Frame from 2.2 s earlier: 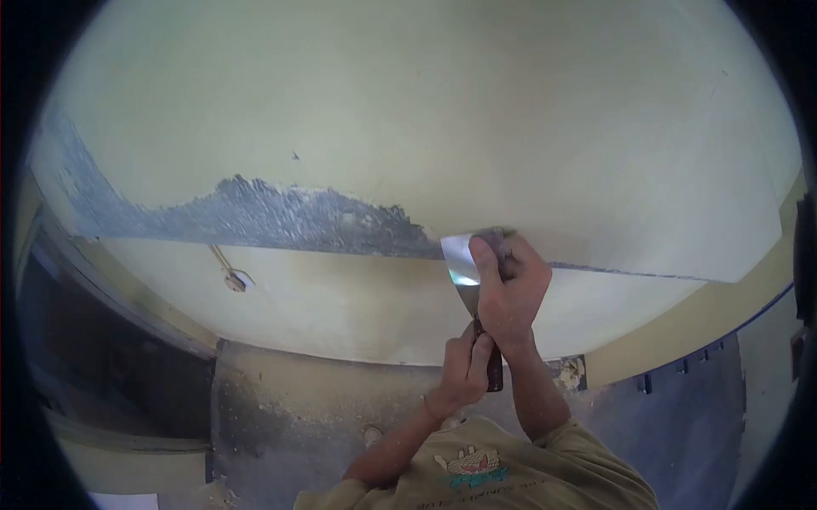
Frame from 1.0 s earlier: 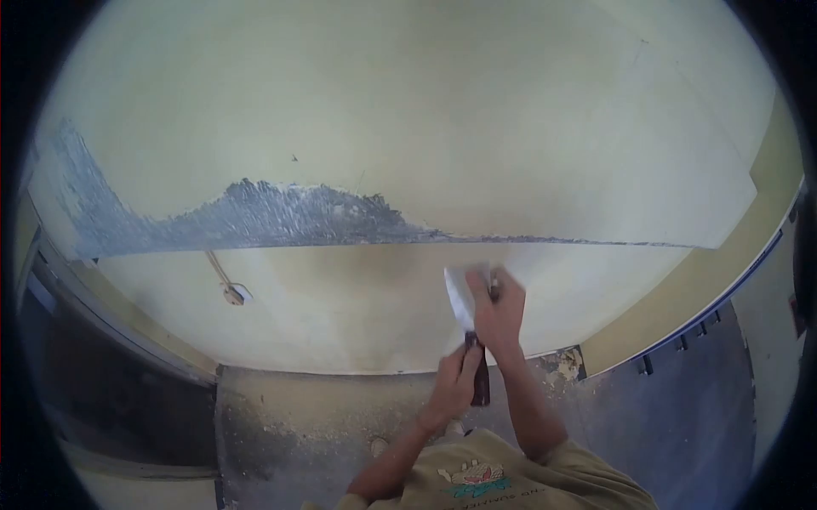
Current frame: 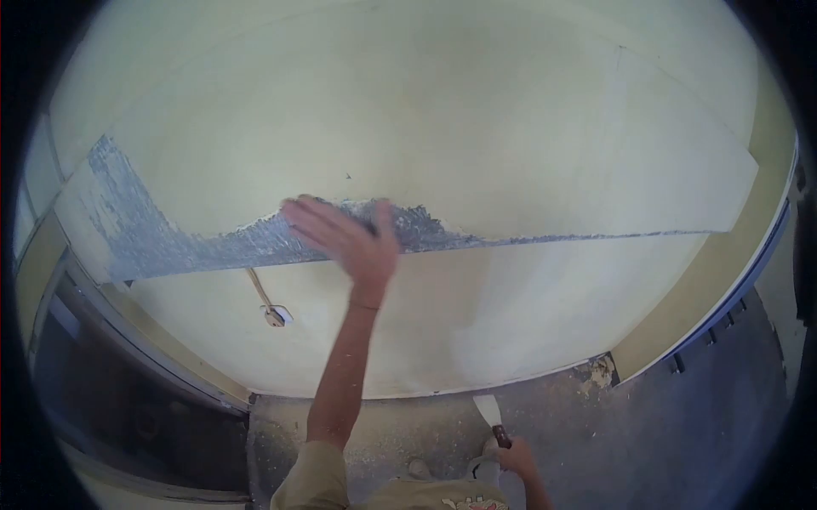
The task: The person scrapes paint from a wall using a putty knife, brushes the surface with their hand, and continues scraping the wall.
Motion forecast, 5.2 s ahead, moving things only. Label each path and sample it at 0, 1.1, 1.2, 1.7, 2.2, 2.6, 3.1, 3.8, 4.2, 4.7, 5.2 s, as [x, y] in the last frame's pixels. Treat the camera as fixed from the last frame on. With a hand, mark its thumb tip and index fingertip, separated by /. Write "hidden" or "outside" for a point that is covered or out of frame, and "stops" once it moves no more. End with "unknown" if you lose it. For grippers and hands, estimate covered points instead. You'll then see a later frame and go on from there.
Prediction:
metal putty knife with dark red-brown handle: [497, 426] [500, 424] [501, 425] [505, 410] [506, 353] [523, 369] [538, 366] [494, 305] [489, 299] stops
left hand: [392, 205]/[315, 194] [410, 232]/[347, 194] [430, 240]/[372, 195] [450, 272]/[436, 217] [468, 297]/[484, 246] [494, 292]/[516, 242] [520, 332]/[524, 321] [493, 330]/[493, 334] [488, 326]/[487, 326] [493, 327]/[492, 317] [495, 322]/[482, 295]
right hand: [495, 450]/[501, 454] [498, 449]/[504, 454] [498, 450]/[504, 455] [499, 430]/[508, 432] [490, 382]/[496, 372] [507, 385]/[513, 381] [548, 350]/[541, 353] [512, 262]/[501, 265] [510, 254]/[501, 264] [510, 251]/[505, 264] [510, 246]/[507, 257]

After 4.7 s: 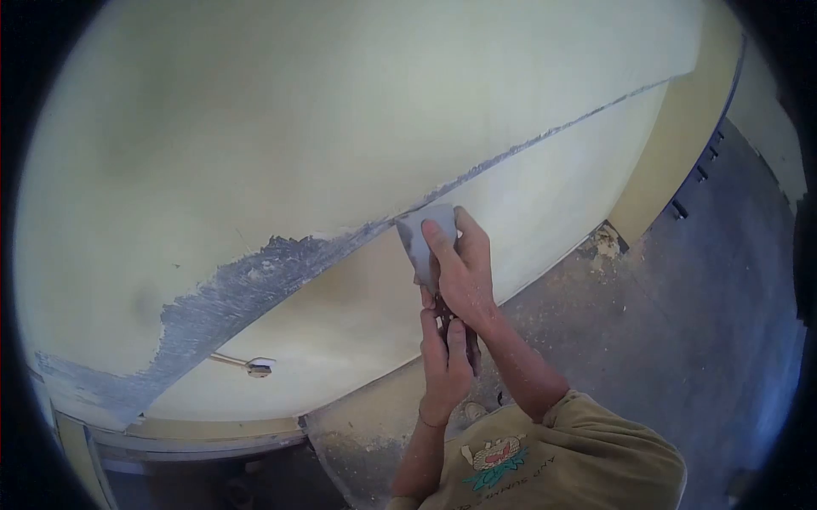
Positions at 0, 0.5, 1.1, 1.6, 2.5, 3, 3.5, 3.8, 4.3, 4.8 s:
metal putty knife with dark red-brown handle: [437, 288] [435, 283] [451, 283] [457, 269] [472, 273] [463, 273] [466, 262] [474, 260] [487, 256] [481, 254]
left hand: [455, 317]/[450, 299] [453, 310]/[426, 276] [470, 310]/[447, 281] [474, 301]/[454, 273] [490, 295]/[487, 275] [484, 296]/[466, 273] [494, 289]/[465, 262] [486, 292]/[487, 278] [503, 296]/[493, 293] [532, 241]/[497, 251]
right hand: [429, 220]/[432, 236] [426, 212]/[431, 225] [432, 217]/[438, 227] [437, 203]/[440, 212] [440, 207]/[445, 215] [439, 207]/[445, 216] [435, 202]/[440, 206] [494, 293]/[490, 266] [517, 306]/[515, 273] [506, 296]/[504, 261]

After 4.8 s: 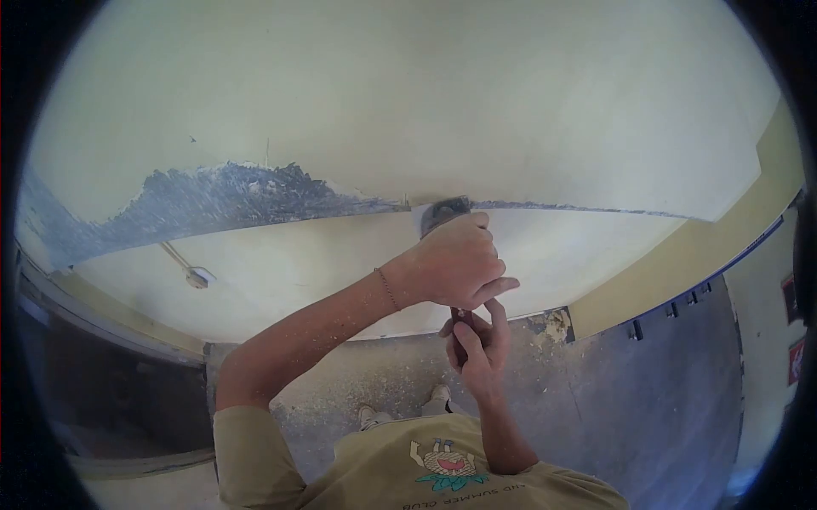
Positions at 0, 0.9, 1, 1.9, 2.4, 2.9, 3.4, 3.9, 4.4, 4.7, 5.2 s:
metal putty knife with dark red-brown handle: [456, 277] [454, 277] [452, 275] [454, 269] [456, 274] [455, 273] [455, 272] [458, 271] [463, 269] [449, 261] [447, 265]
left hand: [505, 287]/[471, 281] [477, 284]/[466, 277] [476, 283]/[466, 276] [476, 276]/[467, 270] [477, 285]/[468, 276] [481, 276]/[468, 272] [472, 280]/[465, 269] [478, 278]/[468, 269] [488, 271]/[474, 268] [482, 260]/[464, 259] [480, 267]/[463, 263]
right hand: [459, 323]/[471, 292] [456, 324]/[464, 313] [454, 324]/[462, 314] [457, 318]/[464, 306] [457, 322]/[464, 316] [460, 325]/[472, 309] [459, 325]/[468, 311] [466, 321]/[474, 314] [467, 321]/[475, 312] [459, 317]/[468, 307] [459, 318]/[467, 310]

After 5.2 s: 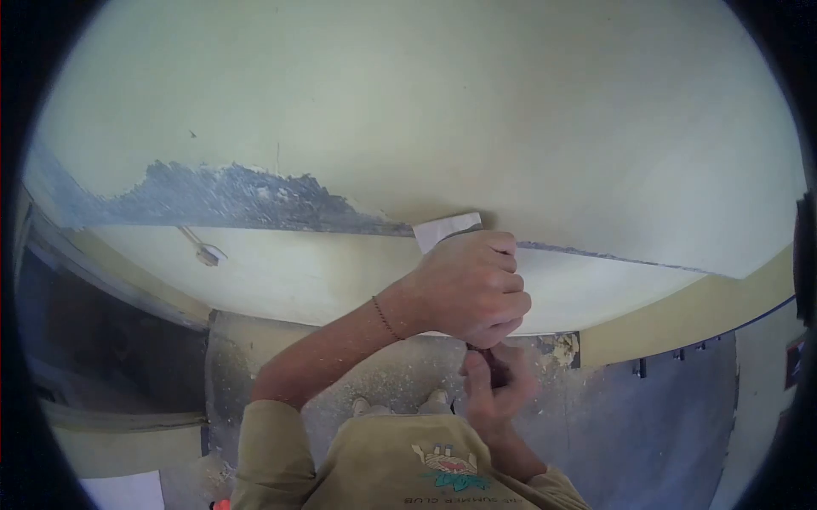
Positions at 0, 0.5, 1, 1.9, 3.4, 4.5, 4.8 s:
metal putty knife with dark red-brown handle: [472, 303] [483, 304] [490, 300] [507, 300] [517, 298] [477, 319] [458, 318]
left hand: [507, 316]/[490, 310] [517, 308]/[498, 307] [509, 314]/[497, 302] [528, 309]/[514, 300] [551, 289]/[528, 297] [510, 323]/[495, 318] [488, 327]/[478, 316]
right hand: [474, 358]/[483, 351] [488, 356]/[500, 348] [494, 352]/[504, 347] [524, 351]/[534, 351] [531, 351]/[547, 340] [470, 363]/[470, 344] [448, 354]/[442, 358]

